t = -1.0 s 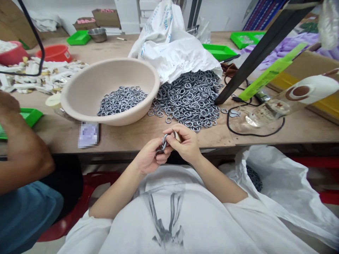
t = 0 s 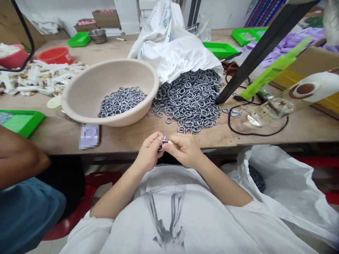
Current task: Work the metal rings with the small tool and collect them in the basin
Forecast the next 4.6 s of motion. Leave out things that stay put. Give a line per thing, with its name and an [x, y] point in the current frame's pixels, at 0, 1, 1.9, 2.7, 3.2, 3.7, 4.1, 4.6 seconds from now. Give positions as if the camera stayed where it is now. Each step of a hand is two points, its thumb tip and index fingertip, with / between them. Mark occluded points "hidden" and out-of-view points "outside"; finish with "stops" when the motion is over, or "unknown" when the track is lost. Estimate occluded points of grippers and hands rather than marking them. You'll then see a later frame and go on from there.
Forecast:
small flat blade tool: [167, 142] [177, 128] [165, 138] [160, 115] [166, 132] [158, 137] [158, 136] [156, 117]
small bunch of metal rings: [162, 143] [164, 136] [162, 135] [149, 140] [157, 136] [154, 133] [154, 133] [148, 141]
left hand: [166, 134]/[161, 142] [164, 126]/[167, 141] [164, 128]/[161, 141] [152, 132]/[153, 132] [160, 125]/[158, 138] [155, 124]/[153, 141] [154, 126]/[152, 140] [150, 133]/[153, 130]
right hand: [162, 144]/[176, 151] [169, 131]/[168, 135] [161, 141]/[170, 147] [164, 114]/[163, 115] [157, 132]/[160, 131] [156, 140]/[164, 145] [155, 137]/[165, 145] [158, 118]/[159, 116]

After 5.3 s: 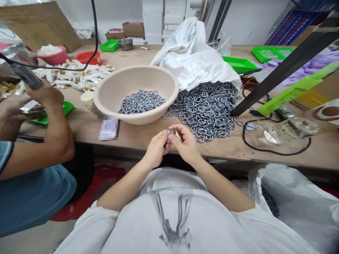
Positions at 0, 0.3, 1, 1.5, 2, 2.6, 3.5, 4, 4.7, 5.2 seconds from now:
small flat blade tool: [177, 134] [178, 131] [173, 139] [166, 120] [183, 133] [174, 139] [174, 121] [175, 112] [183, 118] [186, 131]
left hand: [171, 130]/[168, 141] [174, 130]/[170, 141] [175, 131]/[169, 142] [143, 88]/[142, 84] [171, 132]/[173, 142] [170, 129]/[167, 140] [165, 128]/[169, 124] [176, 133]/[175, 132] [168, 140]/[168, 143] [175, 135]/[174, 146]
right hand: [169, 135]/[169, 132] [172, 127]/[169, 130] [171, 141]/[179, 149] [165, 123]/[166, 120] [177, 135]/[176, 137] [171, 144]/[178, 150] [171, 125]/[172, 118] [174, 114]/[175, 109] [176, 122]/[175, 115] [179, 128]/[174, 135]

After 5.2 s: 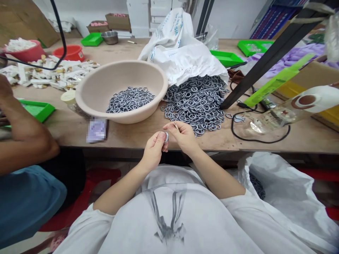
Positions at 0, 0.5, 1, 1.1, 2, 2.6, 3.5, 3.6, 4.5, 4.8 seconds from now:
small flat blade tool: [176, 127] [168, 141] [176, 128] [174, 139] [176, 131] [173, 133] [177, 121] [180, 124] [178, 132] [174, 133]
handful of metal rings: [166, 137] [166, 137] [168, 143] [167, 143] [169, 137] [165, 137] [157, 141] [160, 139] [168, 138] [166, 135]
left hand: [166, 132]/[166, 143] [165, 133]/[164, 143] [168, 138]/[166, 151] [167, 138]/[166, 149] [170, 136]/[169, 141] [165, 129]/[164, 145] [162, 132]/[164, 133] [164, 129]/[166, 133] [173, 134]/[172, 142] [170, 133]/[166, 144]
right hand: [169, 125]/[165, 132] [167, 143]/[171, 150] [173, 131]/[174, 137] [168, 136]/[169, 135] [168, 134]/[169, 140] [171, 134]/[172, 140] [177, 123]/[177, 124] [172, 124]/[172, 130] [168, 131]/[166, 128] [165, 134]/[164, 132]

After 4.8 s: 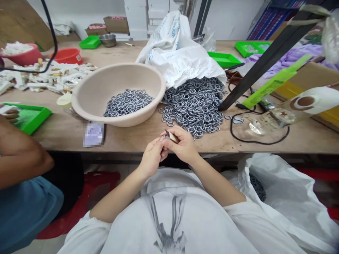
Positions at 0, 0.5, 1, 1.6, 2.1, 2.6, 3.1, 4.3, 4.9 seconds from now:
small flat blade tool: [172, 136] [166, 140] [171, 125] [171, 132] [165, 143] [163, 119] [171, 132] [163, 143] [165, 121]
handful of metal rings: [164, 139] [163, 141] [152, 144] [160, 142] [161, 144] [156, 148] [159, 142] [159, 146] [153, 147]
left hand: [167, 137]/[164, 148] [168, 139]/[162, 151] [157, 137]/[158, 136] [163, 135]/[160, 145] [164, 137]/[159, 146] [161, 140]/[163, 141] [159, 128]/[162, 135] [165, 136]/[162, 145] [158, 139]/[160, 142]
right hand: [162, 138]/[162, 135] [165, 137]/[172, 146] [167, 126]/[167, 129] [164, 134]/[165, 137] [162, 145]/[169, 152] [163, 121]/[163, 115] [162, 130]/[164, 133] [161, 146]/[171, 151] [164, 125]/[166, 121]

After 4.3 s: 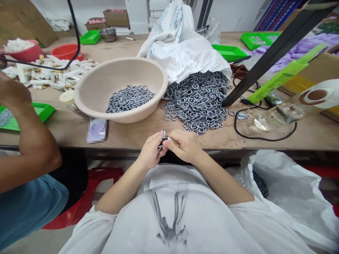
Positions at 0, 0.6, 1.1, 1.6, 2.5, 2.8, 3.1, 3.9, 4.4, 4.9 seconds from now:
small flat blade tool: [166, 139] [167, 118] [169, 130] [169, 125] [164, 113] [164, 115] [169, 122] [164, 140] [169, 117] [169, 131]
handful of metal rings: [162, 142] [155, 143] [162, 139] [160, 141] [155, 145] [149, 141] [153, 138] [159, 143] [153, 143] [159, 142]
left hand: [168, 131]/[164, 141] [160, 135]/[162, 138] [163, 127]/[165, 136] [163, 130]/[162, 142] [161, 135]/[162, 137] [151, 129]/[154, 132] [156, 126]/[156, 130] [162, 134]/[161, 143] [157, 132]/[159, 133] [163, 132]/[164, 140]
right hand: [164, 141]/[173, 147] [166, 121]/[168, 118] [162, 130]/[162, 135] [163, 128]/[164, 131] [165, 116]/[166, 110] [167, 115]/[168, 112] [156, 120]/[162, 128] [163, 140]/[168, 148] [171, 118]/[172, 117] [161, 131]/[164, 137]

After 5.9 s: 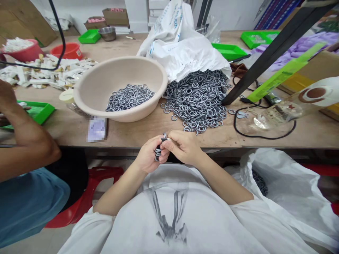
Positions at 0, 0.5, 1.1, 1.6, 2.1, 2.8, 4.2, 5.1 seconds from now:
small flat blade tool: [165, 139] [171, 115] [169, 132] [164, 137] [177, 119] [168, 112] [165, 138] [175, 117]
handful of metal rings: [159, 148] [155, 144] [159, 143] [158, 143] [124, 86] hidden hidden hidden
left hand: [166, 138]/[161, 148] [161, 135]/[160, 133] [165, 130]/[163, 136] [164, 130]/[161, 137] [135, 85]/[133, 87] [158, 125]/[161, 125] [162, 126]/[161, 139] [160, 124]/[161, 126]
right hand: [163, 139]/[171, 147] [175, 116]/[175, 117] [163, 136]/[161, 129] [162, 140]/[169, 145] [177, 121]/[179, 129] [169, 112]/[169, 114] [161, 141]/[172, 146] [169, 119]/[172, 124]

